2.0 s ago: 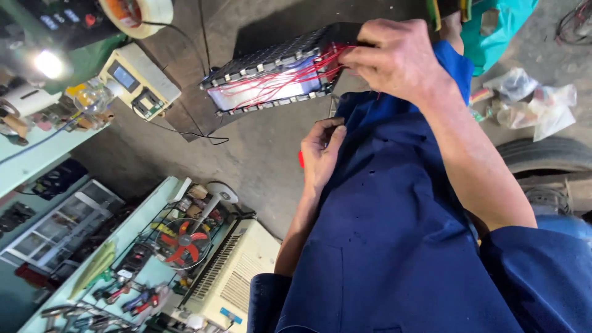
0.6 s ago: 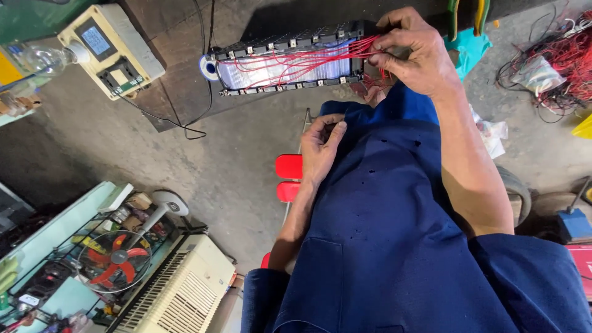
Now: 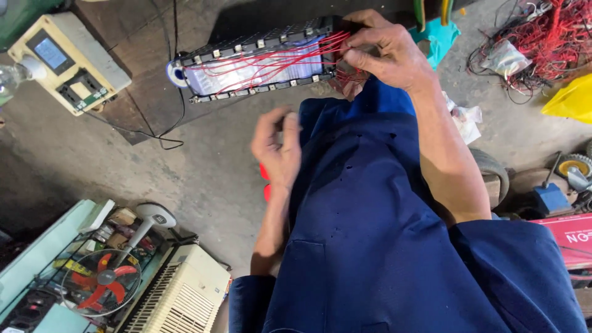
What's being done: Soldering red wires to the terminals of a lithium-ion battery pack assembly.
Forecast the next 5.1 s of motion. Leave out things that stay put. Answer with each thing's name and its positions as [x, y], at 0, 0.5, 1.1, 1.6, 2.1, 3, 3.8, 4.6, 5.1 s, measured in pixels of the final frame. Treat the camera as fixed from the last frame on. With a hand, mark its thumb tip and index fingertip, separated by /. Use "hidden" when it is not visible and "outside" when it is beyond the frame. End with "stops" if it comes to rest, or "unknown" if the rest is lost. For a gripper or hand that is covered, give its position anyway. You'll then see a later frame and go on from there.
bundle of red battery wires: [331, 44] [324, 45] [324, 49] [317, 45] [301, 34] [300, 40] [322, 47] stops
single red wire: hidden hidden hidden hidden hidden hidden [366, 58] [339, 82] [327, 77]
left hand: [291, 116]/[291, 111] [241, 68]/[255, 62] [278, 64]/[272, 63] [288, 69]/[277, 68] [305, 56]/[296, 55] [337, 37]/[324, 38] [338, 79]/[325, 73] [334, 90]/[333, 89] [306, 93]/[314, 91]
right hand: [347, 55]/[342, 49] [346, 45]/[344, 42] [361, 34]/[369, 27] [351, 52]/[350, 45] [345, 36]/[339, 28] [330, 43]/[330, 48] [379, 79]/[381, 81] [353, 94]/[351, 83] [347, 55]/[355, 38]

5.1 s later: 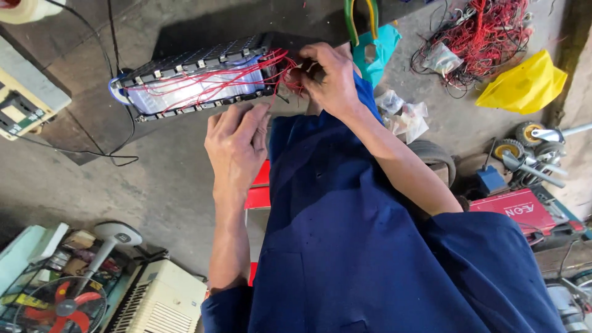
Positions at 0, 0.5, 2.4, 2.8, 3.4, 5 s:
bundle of red battery wires: [276, 63] [274, 62] [189, 88] stops
single red wire: [278, 95] [296, 92] [211, 105] [222, 97] [225, 99] [277, 94]
left hand: [260, 111]/[267, 109] [283, 105]/[292, 107] [214, 118]/[217, 115] [216, 119]/[222, 114] [223, 115]/[227, 114] [280, 112]/[283, 112]
right hand: [297, 71]/[302, 56] [301, 61]/[293, 43] unknown

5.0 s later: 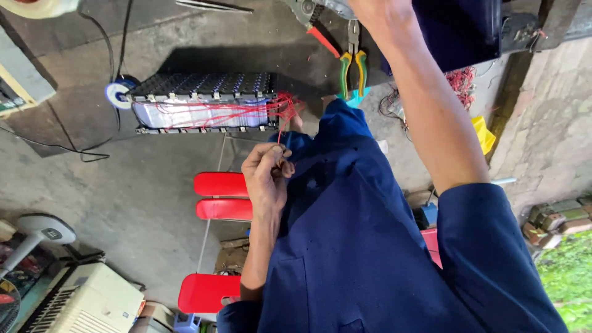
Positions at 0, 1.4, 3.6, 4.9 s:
silver folding knife: hidden [299, 158] hidden [320, 37]
red-handled wire stripper: [310, 20] [310, 20] [310, 20] [404, 127]
left hand: [279, 151]/[281, 151] [278, 155]/[281, 160] [309, 142]/[307, 133] [303, 141]/[303, 134]

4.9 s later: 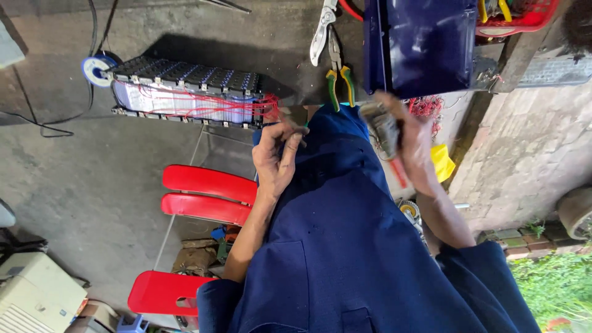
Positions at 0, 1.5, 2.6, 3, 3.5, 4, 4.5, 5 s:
single red wire: [280, 120] [296, 119] [293, 117] [294, 115] [294, 111] [295, 102] [275, 119] [285, 128]
red-handled wire stripper: [387, 137] [323, 134] [320, 134] [321, 132] [322, 130] [327, 112] [305, 41] [282, 31]
left hand: [298, 132]/[298, 126] [304, 128]/[307, 128] [303, 130]/[303, 132] [304, 128]/[306, 129] [305, 123]/[306, 123] [305, 112]/[308, 113] [291, 130]/[291, 133] [277, 131]/[284, 130]
right hand: [388, 109]/[376, 96] [326, 143]/[319, 125] [328, 146]/[322, 123] [329, 144]/[324, 121] [329, 140]/[324, 117] [330, 130]/[324, 121] [306, 55]/[315, 49] [293, 125]/[284, 120]

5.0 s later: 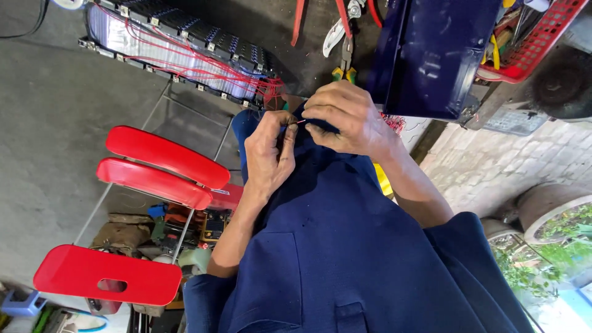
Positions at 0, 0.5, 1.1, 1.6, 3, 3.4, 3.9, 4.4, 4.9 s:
single red wire: [298, 121] [300, 128] [301, 128] [304, 129] [274, 114] [258, 116] [235, 104] [221, 104] [208, 93]
left hand: [288, 122]/[296, 123] [296, 126]/[300, 128] [296, 125]/[299, 127] [298, 126]/[302, 133] [282, 124]/[282, 124] [253, 122]/[256, 120] [232, 109]/[231, 110] [217, 113]/[216, 111] [210, 106]/[207, 103]
right hand: [306, 119]/[301, 112] [306, 126]/[308, 128] [311, 123]/[303, 117] [309, 127]/[310, 127] [297, 134]/[297, 113] [263, 119]/[258, 119] [247, 107]/[250, 105] [224, 104]/[229, 102] [213, 86]/[218, 87]

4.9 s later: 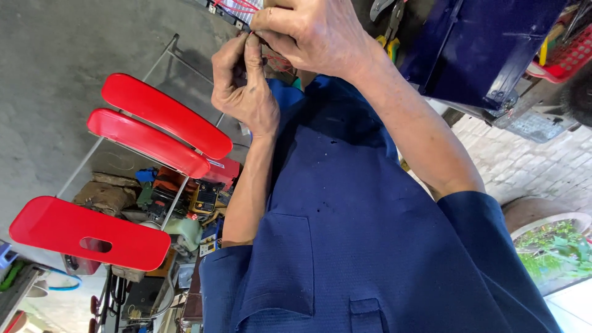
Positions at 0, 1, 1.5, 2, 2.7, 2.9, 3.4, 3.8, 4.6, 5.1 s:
single red wire: [251, 28] [242, 13] [237, 8] [239, 17] [237, 22] [237, 22] [232, 19] [233, 16] [239, 14] hidden
left hand: [252, 43]/[249, 40] [219, 35]/[240, 23] [219, 37]/[228, 11] [228, 33]/[207, 20] [228, 37]/[218, 29] [228, 35]/[219, 29] [227, 34]/[228, 37] [230, 26]/[233, 36] [231, 30]/[212, 33] [239, 8]/[210, 32]
right hand: [258, 20]/[262, 23] [260, 3]/[260, 16] [253, 9]/[252, 11] [252, 8]/[255, 11] [255, 2]/[249, 10] [255, 2]/[247, 9] [241, 6]/[243, 14] outside/[251, 15] [250, 7]/[250, 11] [263, 12]/[263, 12]

